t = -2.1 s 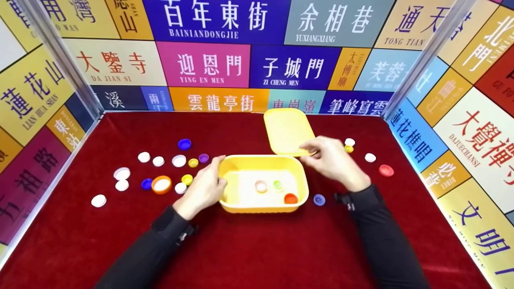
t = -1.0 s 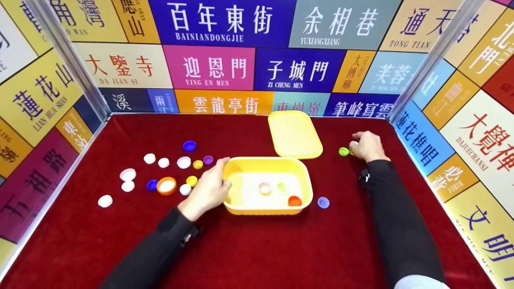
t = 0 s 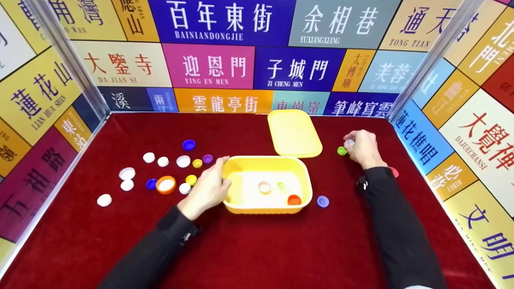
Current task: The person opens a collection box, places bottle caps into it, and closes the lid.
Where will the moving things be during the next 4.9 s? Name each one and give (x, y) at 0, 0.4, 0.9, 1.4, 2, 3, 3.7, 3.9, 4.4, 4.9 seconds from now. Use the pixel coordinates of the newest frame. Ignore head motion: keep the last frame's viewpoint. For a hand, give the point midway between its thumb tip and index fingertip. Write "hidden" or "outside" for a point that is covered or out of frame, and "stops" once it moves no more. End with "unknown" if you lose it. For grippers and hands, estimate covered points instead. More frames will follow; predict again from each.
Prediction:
white bottle cap: (349, 144) (332, 143) (299, 163) (292, 181) hidden (293, 188) stops
right hand: (351, 137) (334, 137) (300, 158) (292, 180) (291, 178) (306, 151) (334, 143) (336, 145) (339, 148) (333, 147)

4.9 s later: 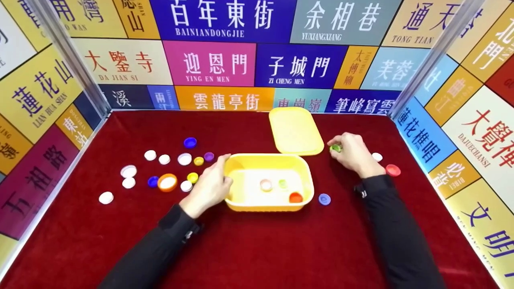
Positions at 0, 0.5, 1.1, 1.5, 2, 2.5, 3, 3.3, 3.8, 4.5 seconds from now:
green bottle cap: (336, 148) (309, 153) (279, 190) (279, 196) stops
right hand: (335, 144) (309, 151) (280, 188) (280, 184) (287, 173) (301, 156) (321, 143) (340, 140) (351, 150) (351, 151)

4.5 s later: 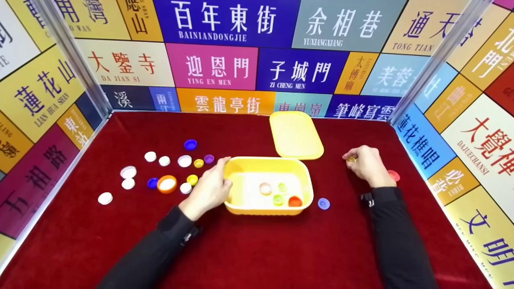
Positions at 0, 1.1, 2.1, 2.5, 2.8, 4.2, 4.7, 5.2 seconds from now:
yellow bottle cap: (352, 159) (313, 155) (291, 176) stops
right hand: (351, 156) (314, 153) (291, 173) (294, 167) (299, 162) (361, 148) (362, 153) (362, 156)

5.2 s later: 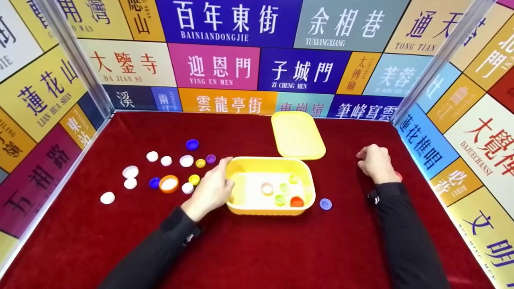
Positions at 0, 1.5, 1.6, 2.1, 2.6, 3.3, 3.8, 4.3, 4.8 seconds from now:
white bottle cap: hidden (306, 166) (296, 172) (268, 191) (268, 200) stops
right hand: (364, 156) (306, 161) (296, 169) (274, 194) (278, 187) (311, 159) (338, 152) (364, 151) (382, 158)

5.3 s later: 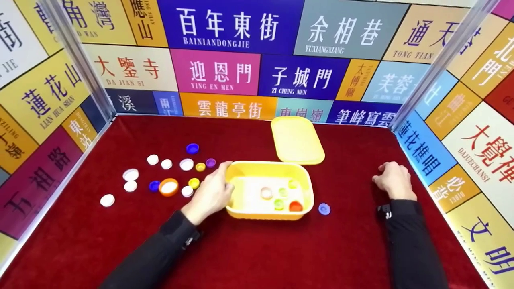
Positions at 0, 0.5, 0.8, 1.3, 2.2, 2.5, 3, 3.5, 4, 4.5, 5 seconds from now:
light red bottle cap: hidden (371, 170) (363, 169) (343, 164) (281, 190) (276, 199) stops
right hand: (383, 170) (371, 172) (363, 167) (342, 159) (281, 187) (279, 188) (291, 179) (314, 172) (327, 191) (324, 206) (326, 202)

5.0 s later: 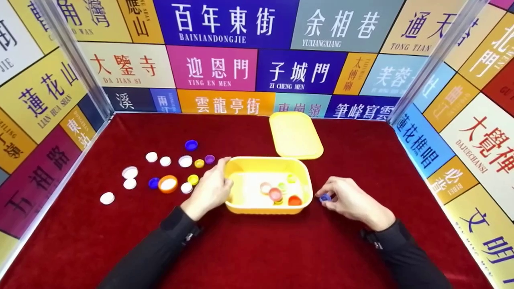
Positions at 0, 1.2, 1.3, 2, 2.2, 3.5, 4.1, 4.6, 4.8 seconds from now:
light blue bottle cap: (325, 197) (281, 173) (278, 178) (272, 177) stops
left hand: (236, 164) (236, 164) (236, 164) (236, 164) (236, 164) (236, 164) (225, 154) (212, 156) (209, 159)
right hand: (325, 196) (282, 173) (280, 172) (281, 170) (284, 168) (305, 175) stops

